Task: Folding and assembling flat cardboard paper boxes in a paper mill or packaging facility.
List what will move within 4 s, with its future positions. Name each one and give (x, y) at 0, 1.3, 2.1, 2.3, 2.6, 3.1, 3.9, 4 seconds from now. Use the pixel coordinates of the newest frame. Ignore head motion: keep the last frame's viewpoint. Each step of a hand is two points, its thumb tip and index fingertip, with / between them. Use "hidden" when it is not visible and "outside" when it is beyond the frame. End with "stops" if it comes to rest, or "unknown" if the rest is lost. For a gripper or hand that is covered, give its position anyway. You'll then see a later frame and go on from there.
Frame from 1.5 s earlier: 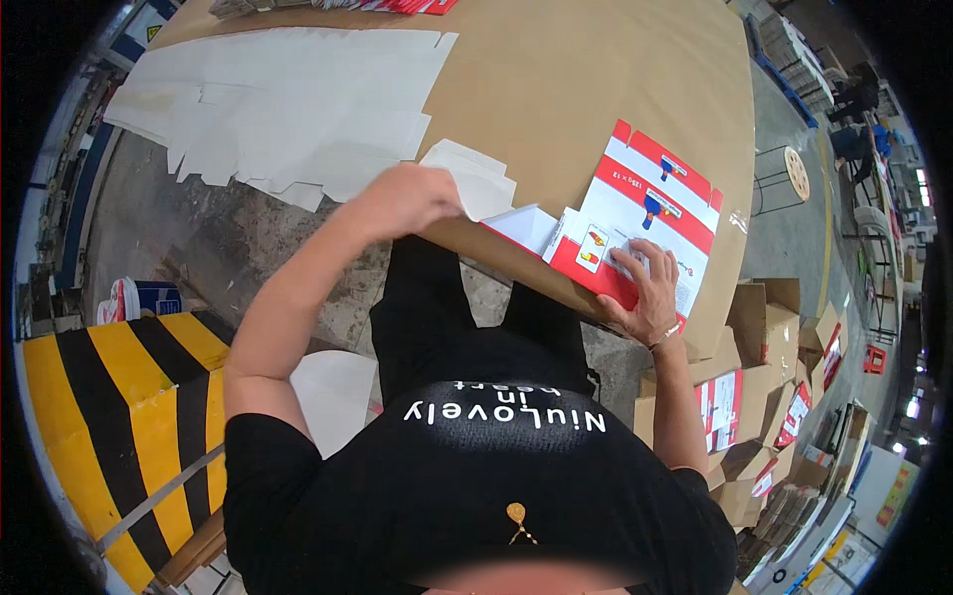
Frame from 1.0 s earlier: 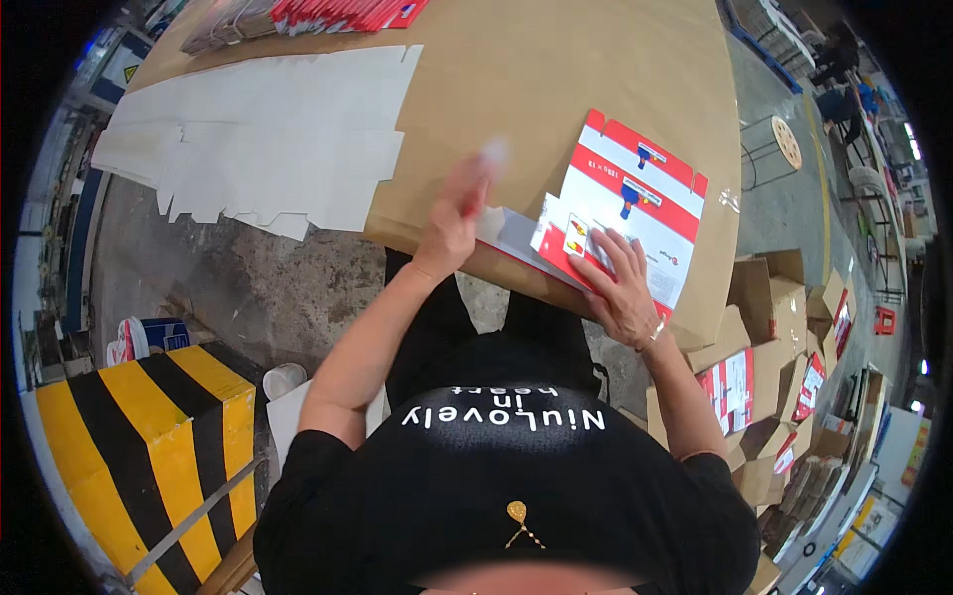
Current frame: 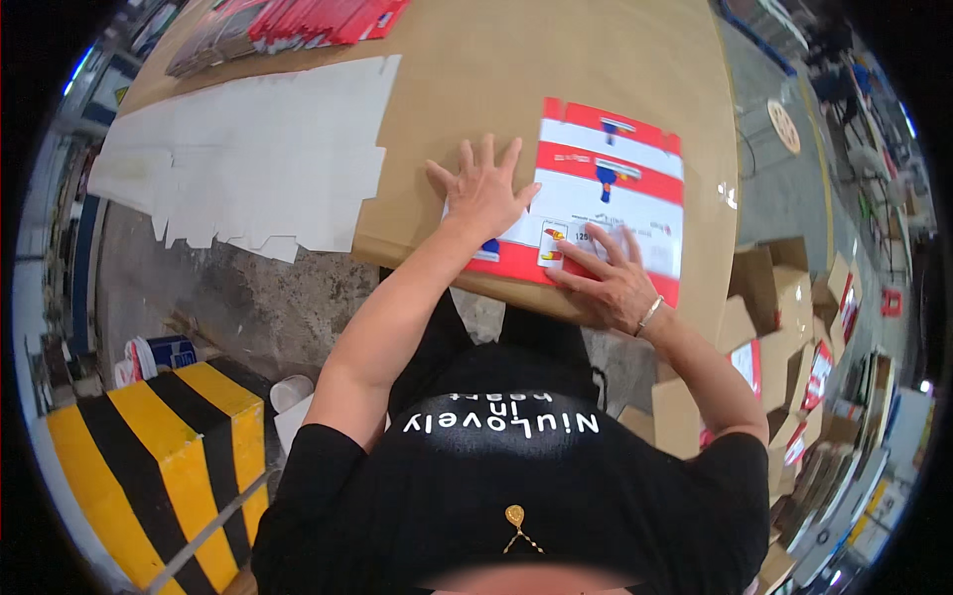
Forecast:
red and white carton blank: (588, 208) (408, 0) hidden hidden hidden hidden hidden hidden
red and white carton blank: hidden (293, 151) (594, 243) (600, 244) (602, 259) (627, 281) (618, 219) (611, 232)
left hand: (527, 192)/(514, 144) (436, 205)/(408, 167) (547, 284)/(550, 267) (570, 277)/(574, 265) (520, 298)/(553, 261) (570, 338)/(614, 307) (469, 301)/(466, 227) (496, 289)/(504, 227)
right hand: (586, 284)/(558, 258) (519, 94)/(507, 90) (670, 329)/(685, 310) (666, 303)/(692, 281) (595, 319)/(591, 298) (599, 342)/(580, 352) (559, 284)/(563, 243) (573, 299)/(568, 256)

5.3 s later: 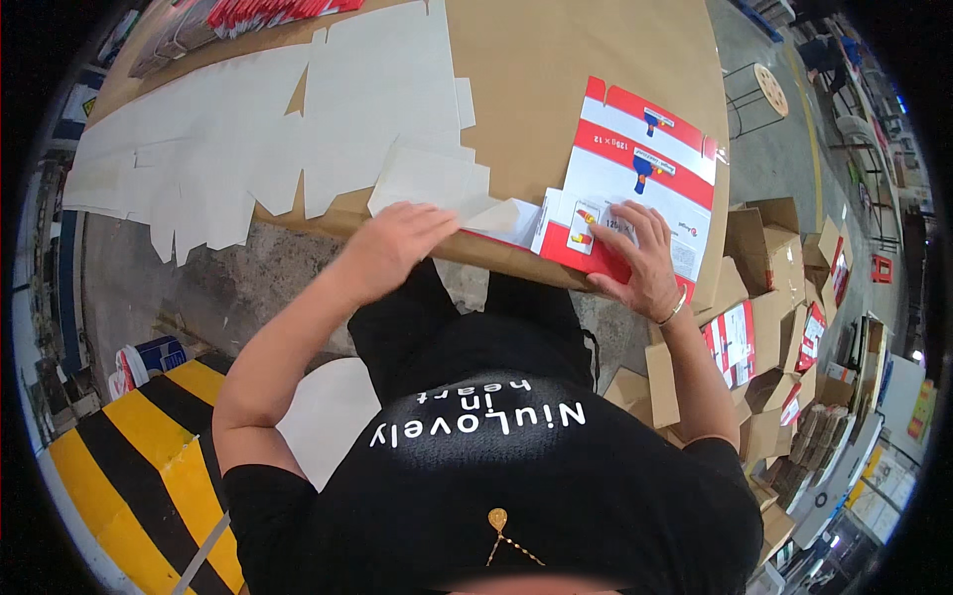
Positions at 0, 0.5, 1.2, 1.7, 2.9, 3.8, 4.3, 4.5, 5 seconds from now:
red and white carton blank: (610, 204) (608, 202) (609, 203) (621, 207) (623, 195) (517, 4) outside outside outside
red and white carton blank: (350, 119) (350, 119) (350, 119) (350, 119) (350, 119) (350, 119) (350, 119) (350, 119) (302, 171)
left hand: (427, 256)/(452, 217) (429, 169)/(379, 136) (401, 164)/(416, 166) (495, 238)/(529, 194) (535, 214)/(542, 168) (451, 194)/(444, 150) (462, 219)/(455, 166) (463, 219)/(457, 164) (370, 204)/(358, 176)
right hand: (589, 276)/(597, 228) (590, 274)/(587, 227) (586, 280)/(567, 242) (581, 273)/(553, 244) (570, 268)/(558, 224) (618, 45)/(612, 27) outside outside (507, 263)/(452, 222)

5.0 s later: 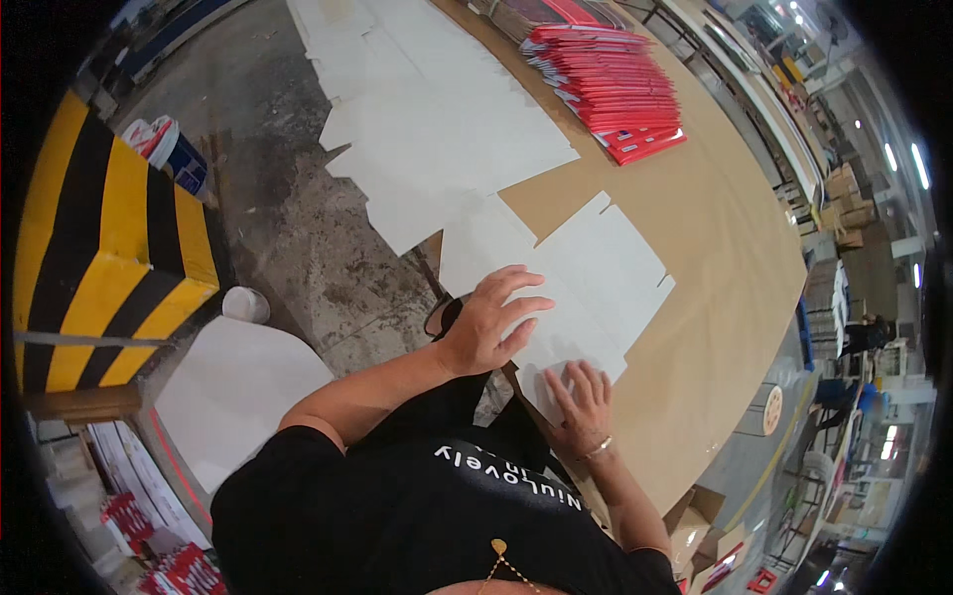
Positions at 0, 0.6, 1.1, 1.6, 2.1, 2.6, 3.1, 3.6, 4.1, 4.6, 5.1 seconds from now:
red and white carton blank: (566, 290) (528, 270) (670, 221) (637, 431) (663, 454) (656, 457) (643, 468) (655, 422) (673, 440) (659, 437) (662, 436)
left hand: (531, 323)/(549, 303) (469, 259)/(468, 229) (452, 231)/(448, 206) (549, 442)/(597, 425) (591, 461)/(611, 453) (568, 423)/(610, 423) (564, 482)/(605, 476) (510, 387)/(557, 337) (546, 382)/(553, 374) (516, 380)/(543, 366) (544, 299)/(543, 262)
right hand: (544, 423)/(546, 373) (643, 363)/(646, 342) (722, 454)/(734, 436) (598, 514)/(607, 500) (625, 480)/(650, 471) (590, 479)/(602, 467) (608, 504)/(602, 497) (575, 431)/(604, 401) (604, 470)/(618, 441) (577, 441)/(606, 416) (578, 447)/(600, 415)

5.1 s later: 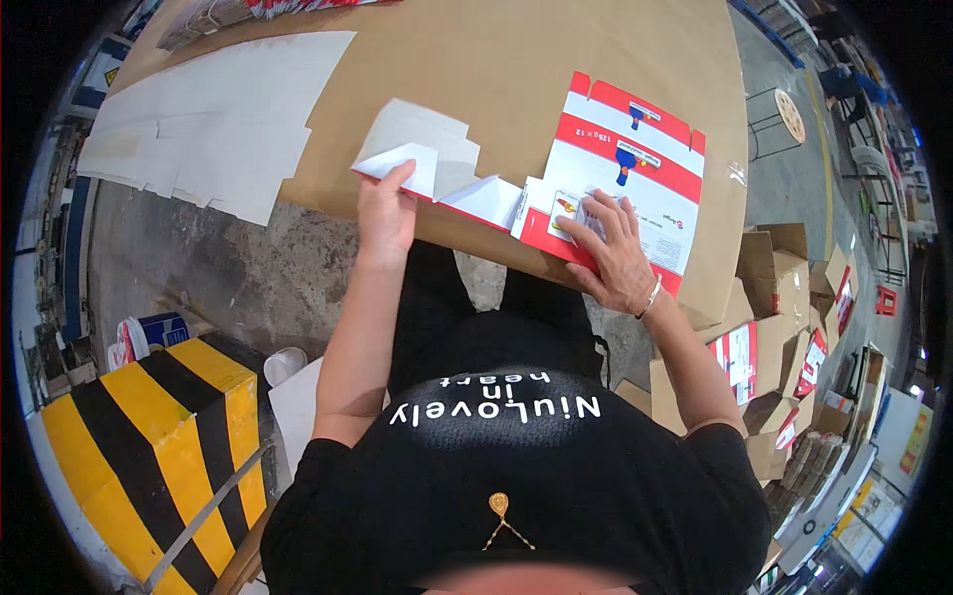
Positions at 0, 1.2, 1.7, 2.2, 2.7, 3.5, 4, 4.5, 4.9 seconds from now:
red and white carton blank: (599, 193) (624, 179) (584, 42) outside outside hidden hidden hidden hidden
red and white carton blank: (211, 126) (211, 126) (211, 126) (211, 126) (211, 126) (518, 193) (546, 205) (550, 216) (587, 243)
left hand: (411, 163)/(389, 136) (532, 192)/(531, 147) (411, 156)/(398, 117) (424, 170)/(413, 129) (395, 150)/(373, 116) (456, 251)/(489, 206) (526, 252)/(552, 230) (503, 265)/(543, 227) (552, 295)/(591, 257)
right hand: (572, 265)/(563, 218) (560, 263)/(545, 226) (658, 106)/(662, 79) outside (527, 132)/(518, 130) (617, 289)/(618, 262) (595, 255)/(606, 225) (560, 287)/(552, 264) (618, 286)/(598, 297)

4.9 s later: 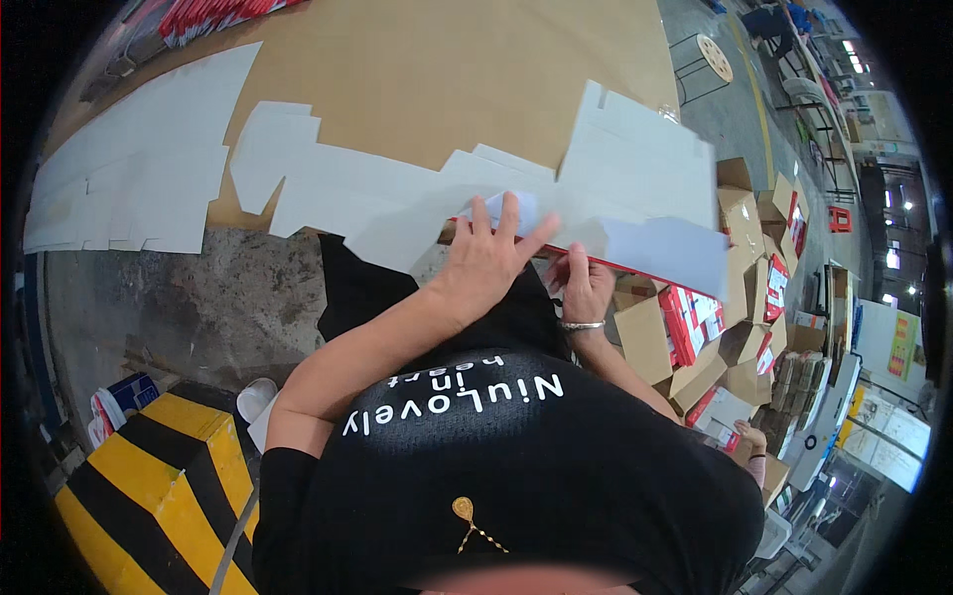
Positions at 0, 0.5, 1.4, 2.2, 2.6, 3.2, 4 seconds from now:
red and white carton blank: (536, 201) (482, 135) (515, 147) (518, 147) (520, 150) (482, 105) outside
left hand: (508, 262)/(542, 216) (377, 232)/(355, 173) (371, 231)/(373, 201) (399, 198)/(419, 152) (418, 203)/(427, 157) (396, 106)/(364, 74) (332, 145)/(315, 111)
right hand: (574, 240)/(555, 255) (477, 201)/(466, 158) (492, 223)/(482, 178) (497, 227)/(463, 198) (493, 229)/(462, 206) (535, 188)/(499, 172) outside

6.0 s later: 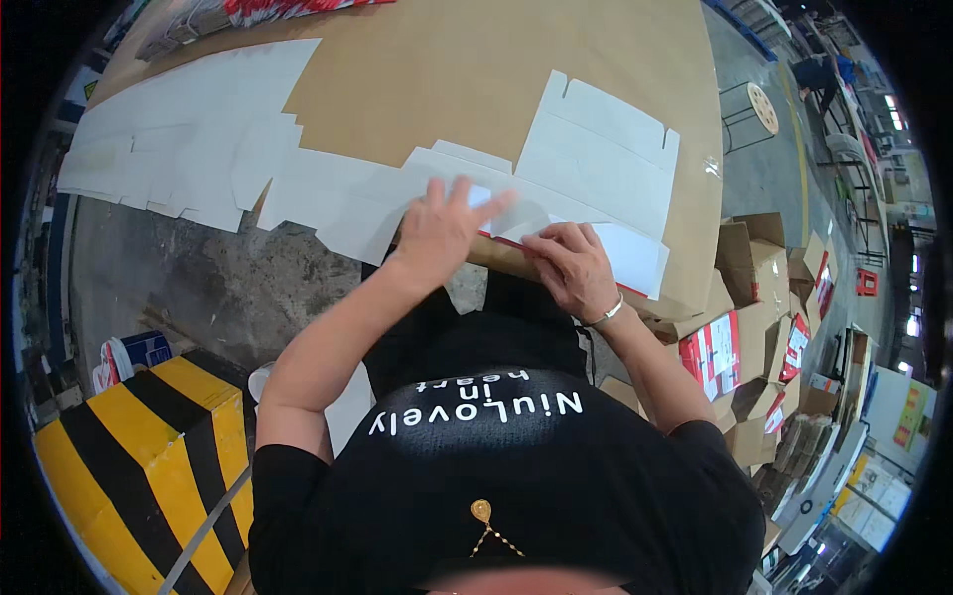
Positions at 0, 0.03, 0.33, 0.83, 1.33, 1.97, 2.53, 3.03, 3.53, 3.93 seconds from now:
red and white carton blank: (521, 190) (523, 191) (551, 234) (521, 165) (542, 169) (548, 184) (549, 182) (552, 181) (549, 169) (558, 27)
left hand: (468, 232)/(493, 185) (470, 244)/(504, 200) (525, 303)/(569, 263) (475, 292)/(473, 233) (422, 222)/(423, 211) (366, 239)/(376, 202) (407, 187)/(396, 144) (456, 224)/(468, 177) (481, 151)/(457, 112) (380, 144)/(363, 114)
right hand: (539, 260)/(531, 242) (539, 264)/(531, 247) (570, 282)/(553, 302) (565, 242)/(552, 208) (555, 253)/(551, 212) (516, 251)/(522, 196) (524, 253)/(500, 212) (517, 258)/(488, 233) (523, 257)/(497, 222) (651, 110)/(655, 81)

